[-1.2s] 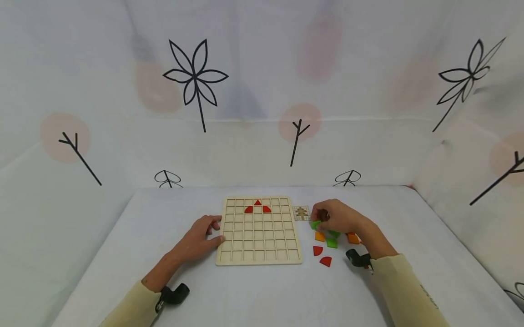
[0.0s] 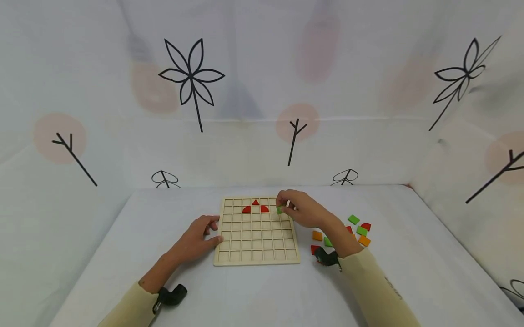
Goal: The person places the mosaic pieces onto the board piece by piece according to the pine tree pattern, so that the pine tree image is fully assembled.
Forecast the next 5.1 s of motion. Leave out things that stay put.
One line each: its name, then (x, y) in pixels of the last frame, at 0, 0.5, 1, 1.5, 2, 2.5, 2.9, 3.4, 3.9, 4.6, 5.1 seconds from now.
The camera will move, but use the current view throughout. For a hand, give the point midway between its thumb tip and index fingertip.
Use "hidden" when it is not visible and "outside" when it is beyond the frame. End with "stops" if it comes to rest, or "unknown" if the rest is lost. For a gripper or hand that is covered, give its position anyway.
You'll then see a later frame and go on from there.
green square mosaic tile: (280, 210) (266, 206) (260, 206) (256, 206) stops
right hand: (286, 210) (273, 205) (266, 204) (262, 205) (262, 206) (262, 207) (262, 208) (261, 208) (267, 203) (282, 207) (294, 214)

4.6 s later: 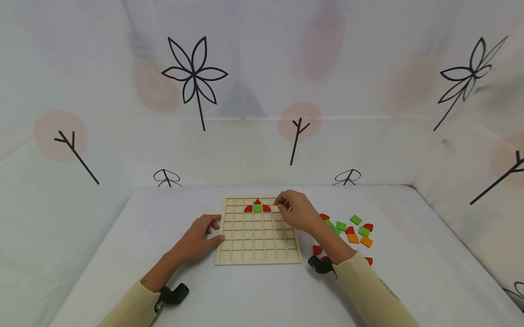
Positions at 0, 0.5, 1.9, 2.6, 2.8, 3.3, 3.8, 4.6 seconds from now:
red quarter-circle mosaic tile: (325, 216) (325, 216) (325, 216) (321, 216) (322, 217) (320, 217) (314, 217) (296, 215)
right hand: (284, 207) (296, 214) (333, 217) (331, 219) (331, 220) (327, 218) (320, 217) (304, 216)

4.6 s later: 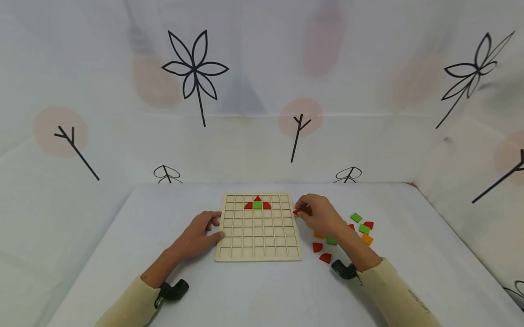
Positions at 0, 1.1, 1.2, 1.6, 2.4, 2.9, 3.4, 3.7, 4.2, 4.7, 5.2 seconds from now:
red quarter-circle mosaic tile: (296, 213) (277, 211) stops
right hand: (305, 214) (287, 211) (287, 211) (285, 211) (285, 213) (286, 212) (293, 218) (298, 224) (307, 233) (317, 246) (318, 246)

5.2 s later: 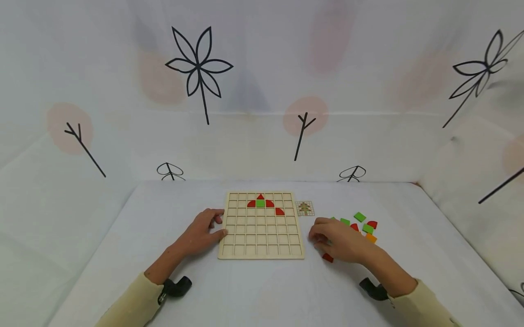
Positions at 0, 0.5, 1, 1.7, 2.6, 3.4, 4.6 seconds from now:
red quarter-circle mosaic tile: (317, 244) (317, 243) (315, 244) (314, 246) (285, 226) (257, 213) (241, 211)
right hand: (320, 245) (322, 245) (321, 248) (322, 250) (292, 226) (265, 210) (248, 208)

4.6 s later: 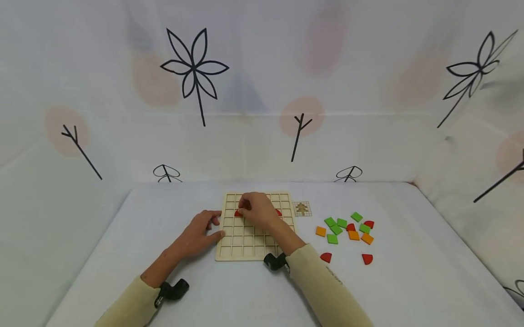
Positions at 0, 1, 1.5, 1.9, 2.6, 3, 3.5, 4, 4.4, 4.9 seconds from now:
right hand: (246, 210) (246, 213) (249, 212) (261, 208) (292, 224) (310, 230) (333, 231) (337, 224) (336, 231) (338, 231)

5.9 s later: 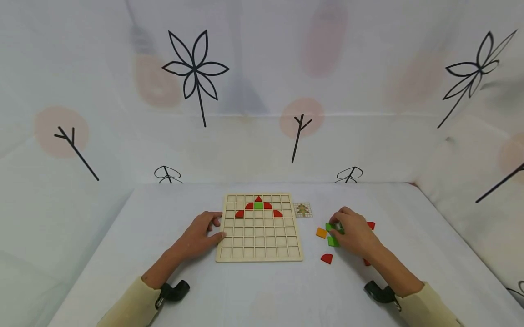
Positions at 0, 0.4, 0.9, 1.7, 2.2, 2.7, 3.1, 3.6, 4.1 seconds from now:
green square mosaic tile: (329, 227) (330, 228) (330, 226) (305, 219) (285, 214) (265, 210) (252, 210) (249, 212) (249, 213)
right hand: (337, 230) (339, 232) (338, 230) (313, 220) (291, 215) (271, 209) (258, 208) (256, 211) (256, 213)

